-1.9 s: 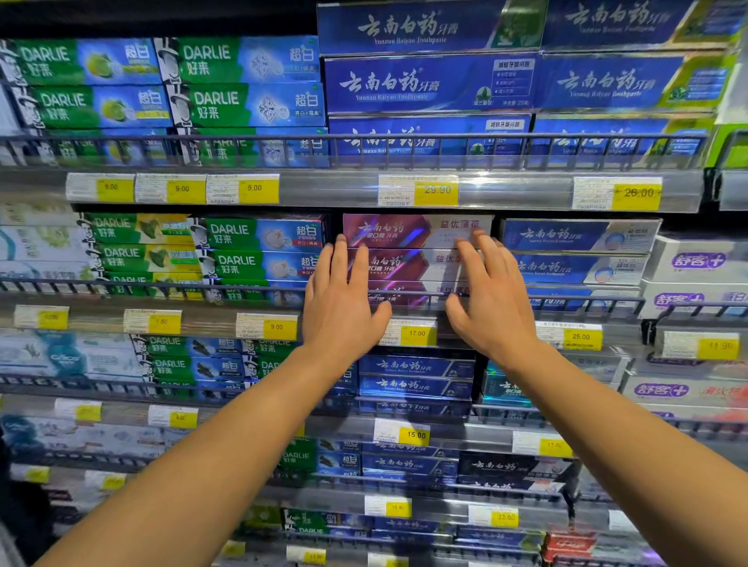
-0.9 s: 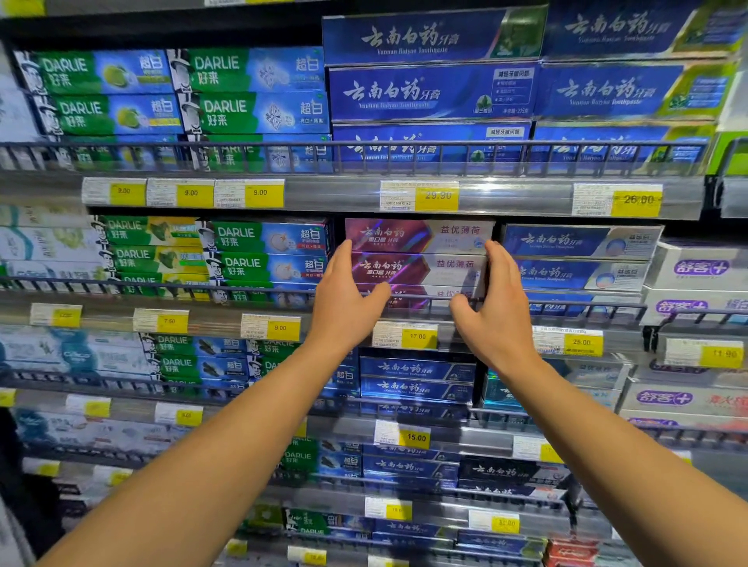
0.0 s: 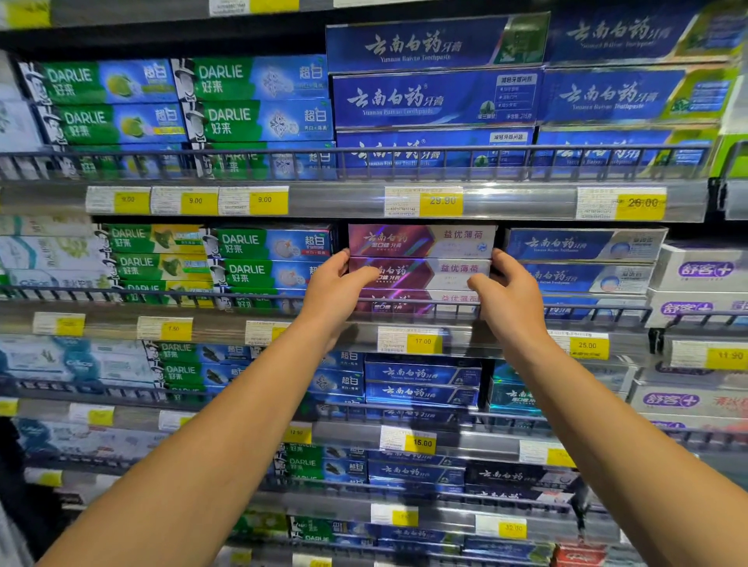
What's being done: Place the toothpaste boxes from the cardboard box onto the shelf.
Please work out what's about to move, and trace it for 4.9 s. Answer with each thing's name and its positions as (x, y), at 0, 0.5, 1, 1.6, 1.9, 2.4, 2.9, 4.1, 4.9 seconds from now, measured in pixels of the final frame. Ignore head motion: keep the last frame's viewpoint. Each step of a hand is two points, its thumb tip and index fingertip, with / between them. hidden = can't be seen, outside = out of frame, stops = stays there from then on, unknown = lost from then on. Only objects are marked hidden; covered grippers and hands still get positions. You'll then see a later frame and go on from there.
left hand: (382, 267)/(357, 250) (374, 274)/(348, 251) (374, 275)/(348, 251) (372, 277)/(351, 251) (369, 280)/(360, 256) (375, 275)/(356, 251) (355, 277)/(337, 258) (226, 286)/(204, 228) (216, 270)/(200, 237)
right hand: (472, 282)/(473, 253) (473, 281)/(478, 253) (476, 279)/(485, 253) (479, 279)/(484, 252) (477, 281)/(481, 254) (477, 286)/(477, 256) (465, 291)/(482, 262) (286, 289)/(321, 238) (301, 285)/(328, 243)

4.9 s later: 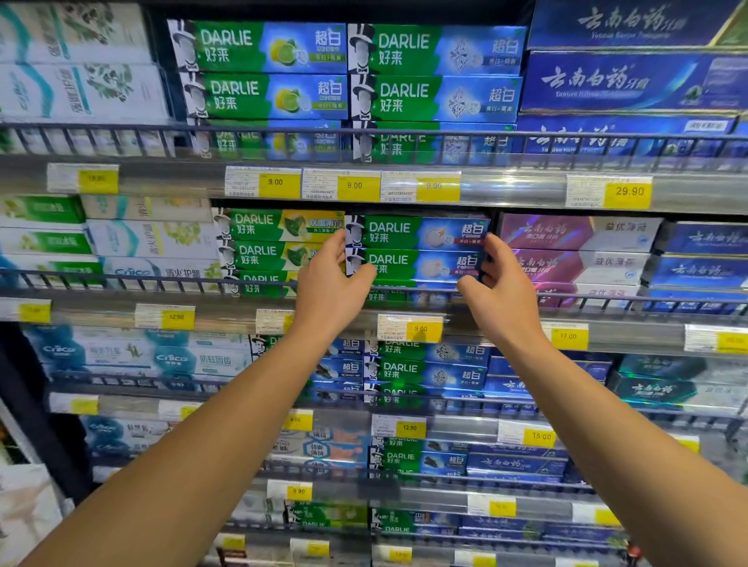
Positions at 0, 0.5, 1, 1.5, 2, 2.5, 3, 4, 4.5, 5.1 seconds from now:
left hand: (370, 261)/(341, 225) (378, 281)/(350, 228) (376, 278)/(346, 228) (362, 293)/(351, 231) (377, 302)/(347, 242) (382, 302)/(348, 241) (380, 305)/(348, 243) (379, 308)/(349, 244) (378, 306)/(349, 243) (374, 293)/(346, 231)
right hand: (461, 278)/(483, 234) (460, 275)/(482, 233) (459, 273)/(483, 231) (459, 296)/(479, 238) (457, 301)/(482, 244) (455, 301)/(482, 244) (454, 300)/(483, 244) (457, 311)/(480, 253) (456, 308)/(480, 251) (457, 298)/(482, 237)

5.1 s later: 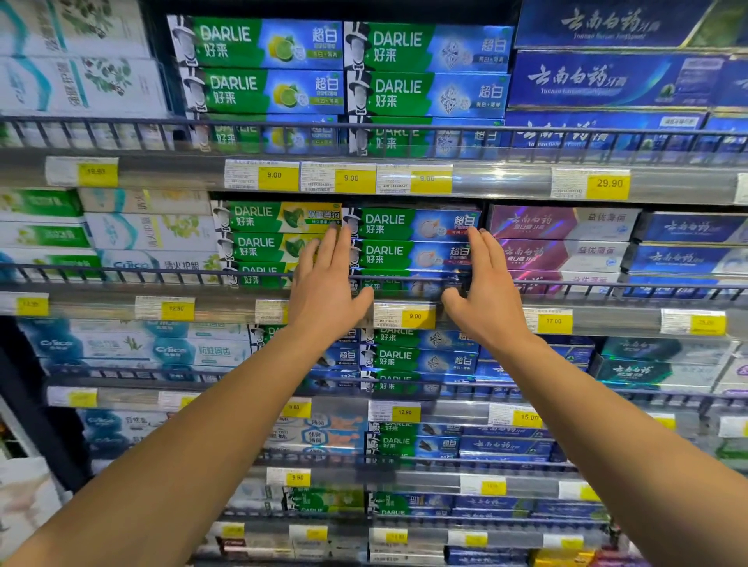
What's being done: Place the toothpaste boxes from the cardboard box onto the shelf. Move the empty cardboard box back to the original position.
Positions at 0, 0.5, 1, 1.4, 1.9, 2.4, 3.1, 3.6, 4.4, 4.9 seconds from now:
left hand: (370, 282)/(343, 223) (381, 402)/(348, 357) outside outside outside outside outside unknown
right hand: (449, 286)/(473, 227) (429, 426)/(433, 375) outside/(442, 541) outside outside outside outside outside unknown

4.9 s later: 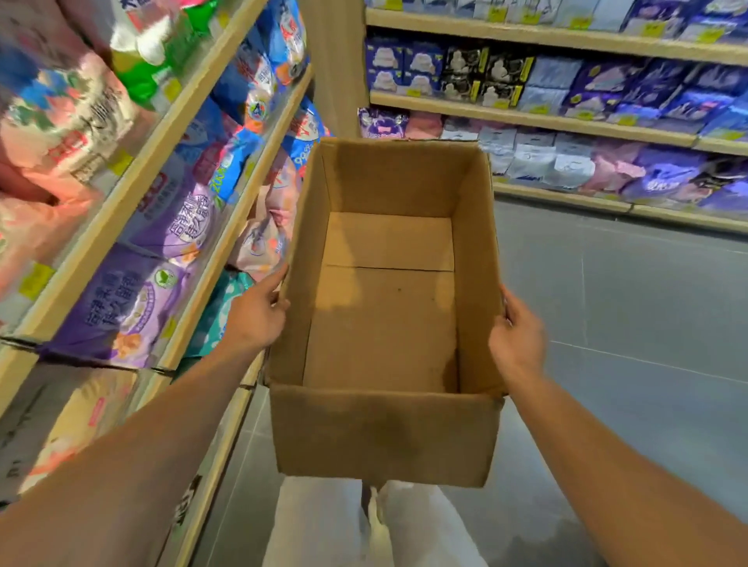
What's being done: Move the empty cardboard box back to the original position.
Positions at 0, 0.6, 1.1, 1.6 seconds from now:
open brown cardboard box: (388, 302) (366, 182) (368, 215) (366, 198)
left hand: (287, 299)/(287, 263) (310, 192)/(314, 174) (324, 229)/(326, 216) (337, 218)/(335, 209)
right hand: (502, 313)/(502, 284) (426, 208)/(432, 194) (404, 240)/(409, 229) (382, 233)/(395, 223)

